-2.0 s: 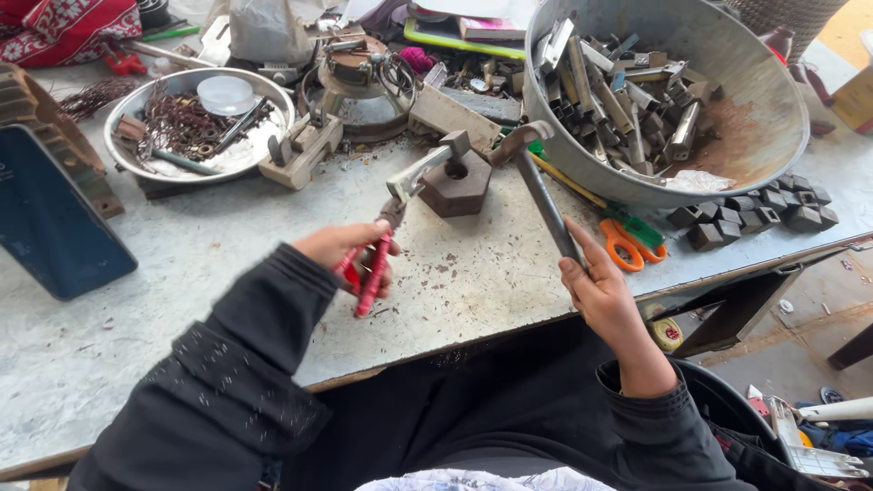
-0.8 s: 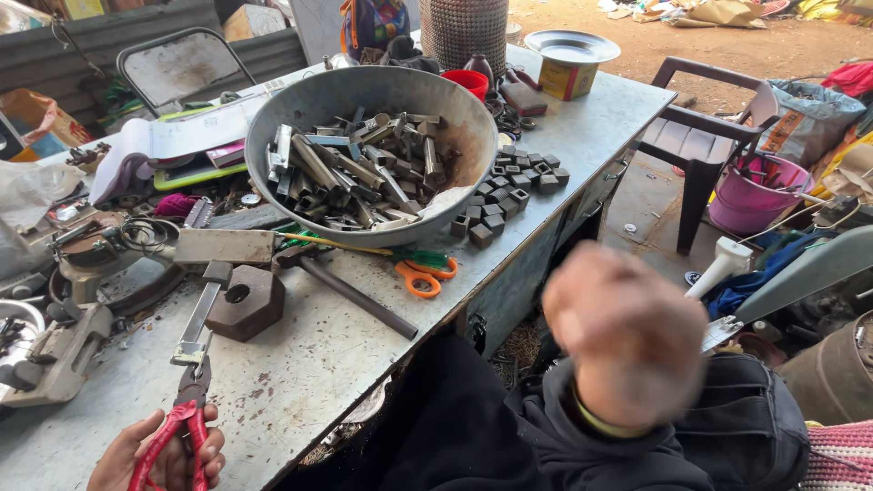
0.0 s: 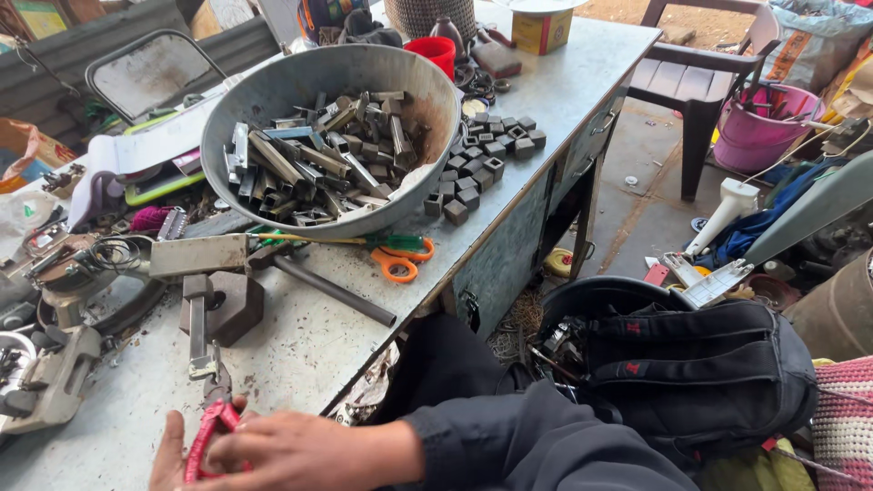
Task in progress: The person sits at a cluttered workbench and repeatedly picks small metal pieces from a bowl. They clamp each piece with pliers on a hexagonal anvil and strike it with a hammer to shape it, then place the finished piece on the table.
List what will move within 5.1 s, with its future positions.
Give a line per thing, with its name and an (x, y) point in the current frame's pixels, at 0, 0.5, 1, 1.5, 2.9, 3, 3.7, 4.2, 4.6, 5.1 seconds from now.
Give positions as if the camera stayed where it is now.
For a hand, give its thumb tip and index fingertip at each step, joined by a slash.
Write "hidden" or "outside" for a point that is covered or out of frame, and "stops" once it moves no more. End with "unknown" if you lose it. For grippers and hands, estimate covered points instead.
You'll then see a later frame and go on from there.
red-handled pliers: (216, 416) (225, 412) (230, 405) (230, 400) (223, 399) (227, 399) (236, 403) (240, 396) (138, 415) (104, 380)
claw hammer: (325, 284) (325, 284) (325, 284) (325, 284) (307, 264) (306, 267) (295, 169) (296, 272) (324, 269) (315, 269)
metal channel piece with cube end: (199, 327) (188, 331) (194, 330) (194, 313) (189, 311) (193, 312) (191, 321) (191, 321) (129, 291) (181, 303)
left hand: (169, 411)/(241, 402) (178, 430)/(252, 398) (189, 413)/(249, 377) (174, 414)/(253, 383) (189, 413)/(243, 384) (196, 409)/(248, 382) (206, 405)/(257, 387) (230, 402)/(269, 385) (159, 451)/(127, 426) (83, 397)/(83, 378)
right hand: outside/(215, 485) (260, 488)/outside (487, 229)/(494, 188) (537, 315)/(529, 243) (340, 303)/(322, 271) (343, 292)/(322, 263) (336, 260)/(340, 195) (346, 300)/(321, 272) (369, 290)/(345, 265) (362, 295)/(339, 268)

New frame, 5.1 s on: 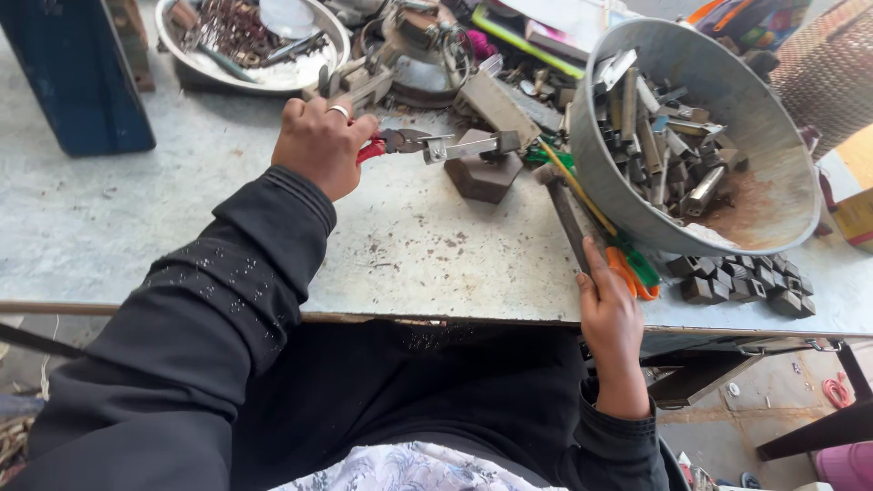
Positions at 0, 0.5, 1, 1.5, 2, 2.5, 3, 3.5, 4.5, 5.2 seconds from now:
red-handled pliers: (374, 145) (372, 152) (373, 160) (367, 160) (360, 159) (379, 179) (378, 180) (363, 139) (325, 116) (310, 113)
claw hammer: (570, 222) (515, 187) (530, 201) (553, 194) (573, 221) (571, 246) stops
metal channel piece with cube end: (468, 147) (458, 156) (463, 157) (460, 158) (456, 146) (474, 203) (473, 208) (466, 220) hidden hidden
left hand: (354, 141)/(367, 129) (355, 149)/(370, 138) (355, 160)/(366, 147) (344, 161)/(356, 151) (345, 166)/(351, 147) (361, 188)/(381, 164) (371, 188)/(390, 161) (365, 150)/(366, 119) (343, 126)/(343, 115) (326, 124)/(326, 115)
right hand: (577, 277)/(587, 241) (543, 257)/(533, 213) (544, 259)/(531, 216) (567, 255)/(551, 213) (585, 280)/(591, 240) (517, 263)/(548, 213) (497, 255)/(503, 211) (484, 242)/(483, 222) (714, 118)/(709, 104) (708, 218)/(686, 180)

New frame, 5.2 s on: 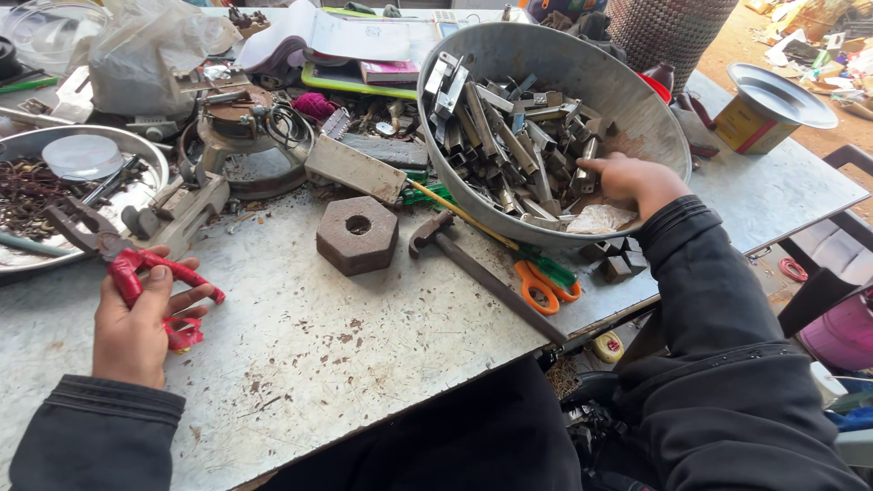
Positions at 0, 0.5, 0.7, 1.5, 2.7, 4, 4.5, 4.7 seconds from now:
red-handled pliers: (134, 263) (141, 257) (147, 252) (214, 272) (246, 292) (238, 298) (234, 286) (233, 281)
claw hammer: (484, 277) (484, 277) (484, 277) (484, 277) (484, 277) (471, 265) (477, 264) (459, 275)
metal channel piece with cube end: (587, 161) (599, 162) (612, 140) (327, 269) (309, 284) (331, 270) (330, 257) (328, 256)
left hand: (158, 268)/(159, 254) (169, 268)/(158, 241) (180, 268)/(163, 237) (224, 289)/(201, 240) (242, 311)/(237, 261) (240, 313)/(208, 298) (233, 296)/(201, 287) (228, 291)/(199, 283)
right hand: (607, 193)/(576, 163) (616, 170)/(593, 161) (625, 143)/(619, 122) (359, 274)/(335, 258) (341, 288)/(293, 283) (484, 295)/(491, 266) (494, 299)/(496, 270) (462, 323)/(471, 281)

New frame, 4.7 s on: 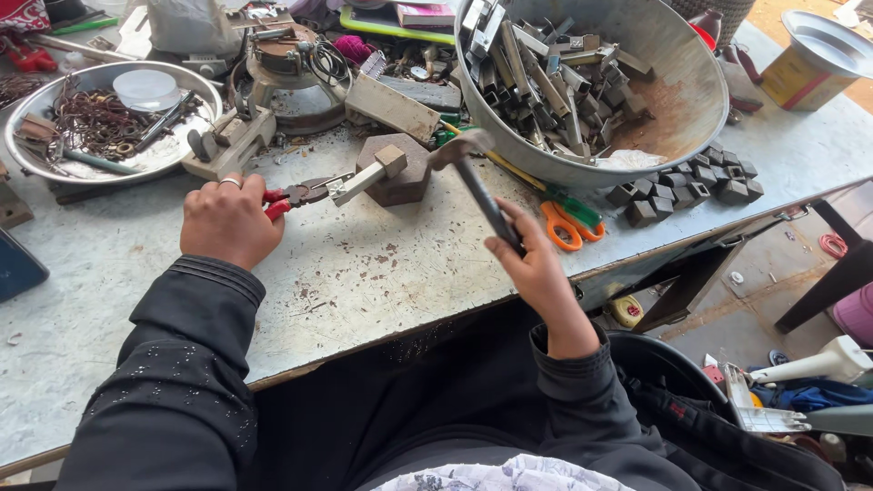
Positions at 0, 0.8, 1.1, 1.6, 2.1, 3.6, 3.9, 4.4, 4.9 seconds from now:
claw hammer: (487, 202) (444, 185) (618, 95) (614, 101) (566, 113) (489, 170) (526, 126) (623, 94) (658, 104)
metal channel piece with cube end: (367, 177) (364, 176) (370, 176) (371, 175) (371, 179) (359, 167) (355, 165) (355, 160) (357, 169)
left hand: (277, 208)/(252, 198) (279, 203)/(258, 197) (283, 207)/(261, 199) (278, 210)/(261, 200) (276, 211)/(260, 201) (283, 218)/(265, 217) (290, 232)/(267, 243) (279, 233)/(266, 242) (272, 232)/(263, 241)
right hand: (489, 245)/(499, 207) (464, 224)/(453, 172) (568, 192)/(589, 138) (577, 168)/(591, 113) (556, 151)/(544, 119) (506, 235)/(507, 180) (480, 198)/(498, 138) (493, 189)/(496, 161) (521, 180)/(537, 144)

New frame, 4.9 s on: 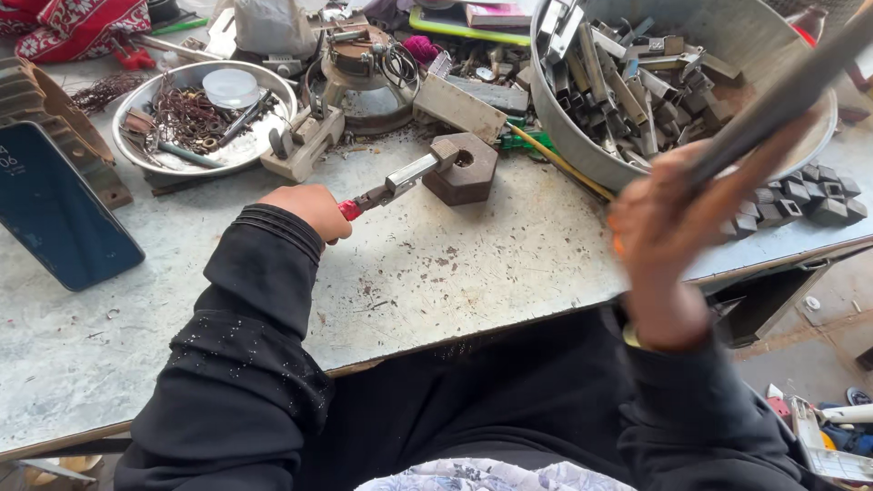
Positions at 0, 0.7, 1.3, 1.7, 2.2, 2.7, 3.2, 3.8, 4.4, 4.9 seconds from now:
red-handled pliers: (352, 207) (389, 237) (412, 258) (410, 254) (410, 255) (406, 253) (349, 185) (355, 197) (349, 192) (346, 185)
claw hammer: (771, 109) (547, 194) (763, 97) (665, 137) (550, 136) (507, 185) (532, 193) (521, 195) (525, 197) (517, 174)
metal channel piece with cube end: (419, 169) (458, 163) (440, 176) (438, 173) (435, 177) (430, 179) (377, 85) (430, 157) (427, 174) (427, 168)
left hand: (335, 229)/(326, 237) (400, 234)/(395, 254) (407, 231)/(430, 263) (409, 227)/(428, 261) (406, 228)/(426, 262) (407, 230)/(427, 264) (381, 212)/(365, 195) (337, 199)/(339, 194) (332, 192)/(339, 181) (322, 189)/(333, 173)
right hand: (598, 188)/(619, 151) (549, 264)/(564, 213) (643, 210)/(671, 160) (645, 205)/(670, 148) (569, 222)/(579, 163) (537, 249)/(542, 190) (556, 256)/(548, 232) (535, 258)/(540, 227) (549, 268)/(557, 223) (547, 242)/(545, 209)

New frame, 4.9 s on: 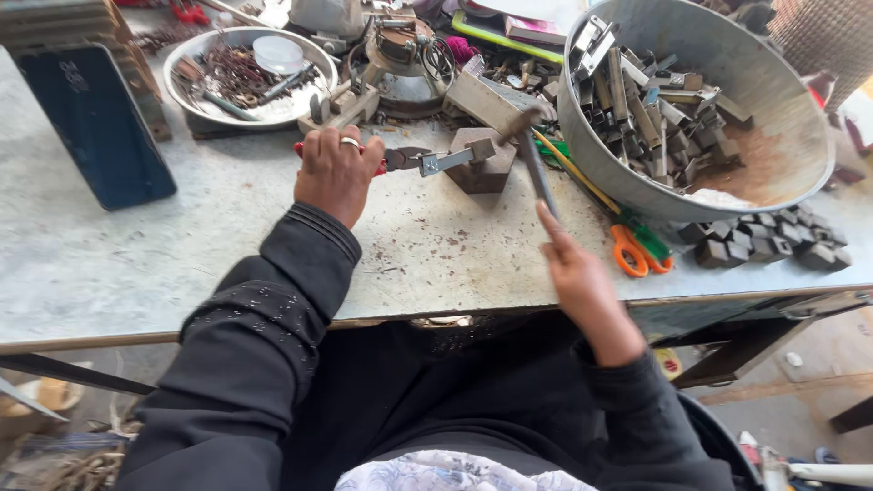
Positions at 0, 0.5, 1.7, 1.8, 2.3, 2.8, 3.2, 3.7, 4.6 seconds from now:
claw hammer: (537, 177) (653, 199) (596, 174) (526, 186) (712, 144) (531, 190) (535, 195) (533, 194) (545, 192)
left hand: (356, 160)/(369, 147) (361, 160)/(375, 145) (358, 169)/(365, 161) (355, 168)/(365, 159) (352, 169)/(360, 164) stops
right hand: (555, 245)/(558, 215) (581, 247)/(600, 244) (574, 225)/(598, 189) (538, 239)/(545, 197) (652, 235)/(710, 186) (543, 241)/(551, 201) (539, 250)/(552, 209) (536, 251)/(547, 210) (542, 239)/(553, 201)

